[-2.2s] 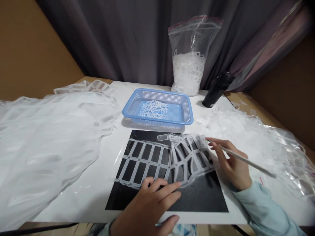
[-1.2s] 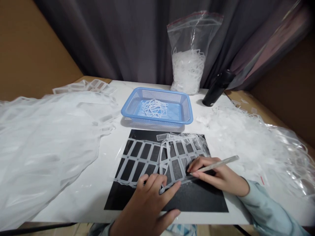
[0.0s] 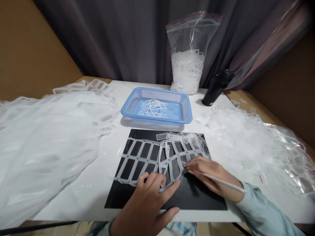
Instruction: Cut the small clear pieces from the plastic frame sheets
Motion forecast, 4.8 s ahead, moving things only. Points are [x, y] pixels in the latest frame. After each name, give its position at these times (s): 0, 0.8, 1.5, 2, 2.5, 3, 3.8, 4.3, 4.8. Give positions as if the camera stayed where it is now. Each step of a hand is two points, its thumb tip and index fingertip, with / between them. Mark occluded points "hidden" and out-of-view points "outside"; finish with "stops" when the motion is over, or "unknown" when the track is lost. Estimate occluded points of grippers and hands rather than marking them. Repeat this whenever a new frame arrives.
white craft knife: [216, 180] [212, 164] [211, 163] [212, 167] [215, 169] [217, 167] [213, 167] [214, 169] [218, 168]
left hand: [172, 206]/[180, 183] [177, 207]/[181, 185] [188, 205]/[188, 180] [186, 203]/[188, 180] [185, 202]/[188, 180] stops
right hand: [193, 174]/[186, 173] [192, 172]/[191, 177] [193, 172]/[191, 174] [193, 175]/[191, 177] [197, 175]/[194, 177] [199, 174]/[197, 175] [194, 175]/[192, 177] [196, 175]/[194, 178] [197, 174]/[196, 176]

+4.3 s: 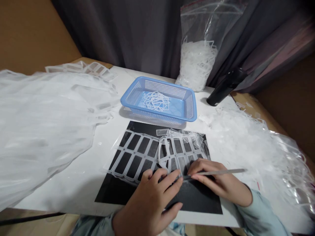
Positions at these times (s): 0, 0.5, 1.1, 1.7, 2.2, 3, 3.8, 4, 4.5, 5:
white craft knife: [216, 173] [219, 172] [218, 173] [221, 183] [226, 184] [216, 173] [265, 164] [271, 156] [224, 161] [224, 167]
right hand: [195, 177]/[193, 180] [197, 176]/[195, 178] [196, 178]/[192, 178] [194, 182]/[186, 179] [196, 174]/[188, 171] [193, 177]/[190, 181] [226, 146]/[222, 142] [233, 142]/[229, 143] [201, 170]/[201, 173] [199, 172]/[198, 175]

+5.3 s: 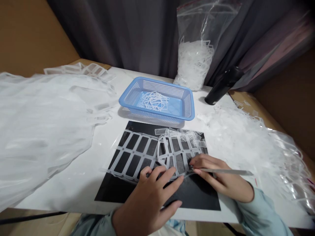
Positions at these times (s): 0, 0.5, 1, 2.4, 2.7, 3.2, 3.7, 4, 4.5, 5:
white craft knife: [221, 171] [229, 167] [241, 148] [227, 161] [225, 161] [228, 171] [290, 150] [266, 145] [195, 145] [157, 145]
translucent plastic frame sheet: [157, 159] [157, 159] [158, 159] [158, 159] [157, 159] [157, 160] [158, 159] [163, 164] [157, 167] [156, 168]
left hand: [179, 199]/[184, 179] [178, 199]/[185, 178] [178, 199]/[185, 179] [194, 206]/[199, 188] [205, 193]/[199, 170] [203, 187]/[197, 171] [204, 194]/[200, 171] outside/[222, 210] [113, 182]/[117, 160] [119, 193]/[125, 172]
right hand: [198, 171]/[193, 173] [204, 158]/[198, 155] [216, 150]/[214, 154] [205, 165]/[205, 172] [204, 166]/[203, 170] [205, 163]/[200, 165] [246, 134]/[243, 136] [235, 134]/[231, 135] [161, 151]/[160, 157] [138, 152]/[140, 158]

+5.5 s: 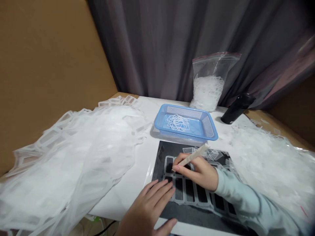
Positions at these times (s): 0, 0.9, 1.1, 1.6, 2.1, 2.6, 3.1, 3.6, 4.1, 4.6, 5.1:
white craft knife: [190, 157] [189, 190] [186, 199] [209, 153] [194, 152] [189, 164] [198, 182] [230, 156] [232, 156] [210, 152] [198, 173]
left hand: [168, 213]/[176, 189] [169, 211]/[172, 184] [168, 209]/[172, 183] [167, 211]/[173, 183] [170, 217]/[175, 183] [174, 217]/[175, 185] [183, 208]/[177, 187] [183, 201]/[177, 189] [181, 200]/[176, 188] [180, 198]/[177, 188] [177, 198]/[175, 186]
right hand: [176, 166]/[176, 171] [170, 180]/[166, 176] [171, 180]/[167, 178] [191, 147]/[185, 144] [181, 156]/[181, 163] [179, 168]/[179, 173] [188, 167]/[180, 163] [209, 146]/[204, 142] [211, 145]/[203, 142] [197, 150]/[192, 153] [192, 157]/[191, 159]

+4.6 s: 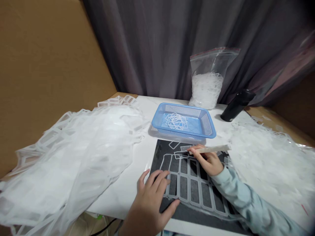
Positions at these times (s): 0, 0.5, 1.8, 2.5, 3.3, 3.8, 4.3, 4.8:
white craft knife: [207, 150] [195, 171] [205, 170] [203, 156] [205, 166] [204, 198] [209, 163] [203, 172]
left hand: [176, 196]/[173, 186] [173, 196]/[171, 184] [168, 186]/[169, 176] [183, 191]/[184, 189] [186, 197]/[190, 184] [185, 197]/[189, 191] [186, 198]/[192, 185] [187, 198]/[192, 186]
right hand: [194, 149]/[189, 151] [189, 155]/[188, 158] [190, 159]/[193, 156] [194, 150]/[198, 146] [184, 167]/[191, 172] [183, 177]/[189, 182] [190, 159]/[195, 171] [184, 168]/[189, 175]

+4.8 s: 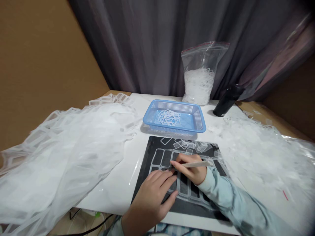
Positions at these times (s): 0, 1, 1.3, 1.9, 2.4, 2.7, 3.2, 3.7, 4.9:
white craft knife: [191, 165] [195, 162] [194, 163] [194, 193] [231, 160] [249, 158] [207, 155] [217, 155] [223, 150]
left hand: [175, 191]/[180, 179] [174, 187]/[176, 177] [175, 188]/[175, 177] [175, 189]/[175, 176] [176, 188]/[175, 178] [175, 188]/[175, 178] [175, 187]/[177, 176] [183, 203]/[185, 181] [179, 203]/[183, 181]
right hand: [172, 163]/[178, 169] [174, 158]/[178, 170] [174, 163]/[177, 168] [175, 172]/[173, 170] [207, 139]/[204, 134] [215, 137]/[213, 133] [187, 157]/[188, 164] [192, 150]/[191, 152] [196, 150]/[197, 153]

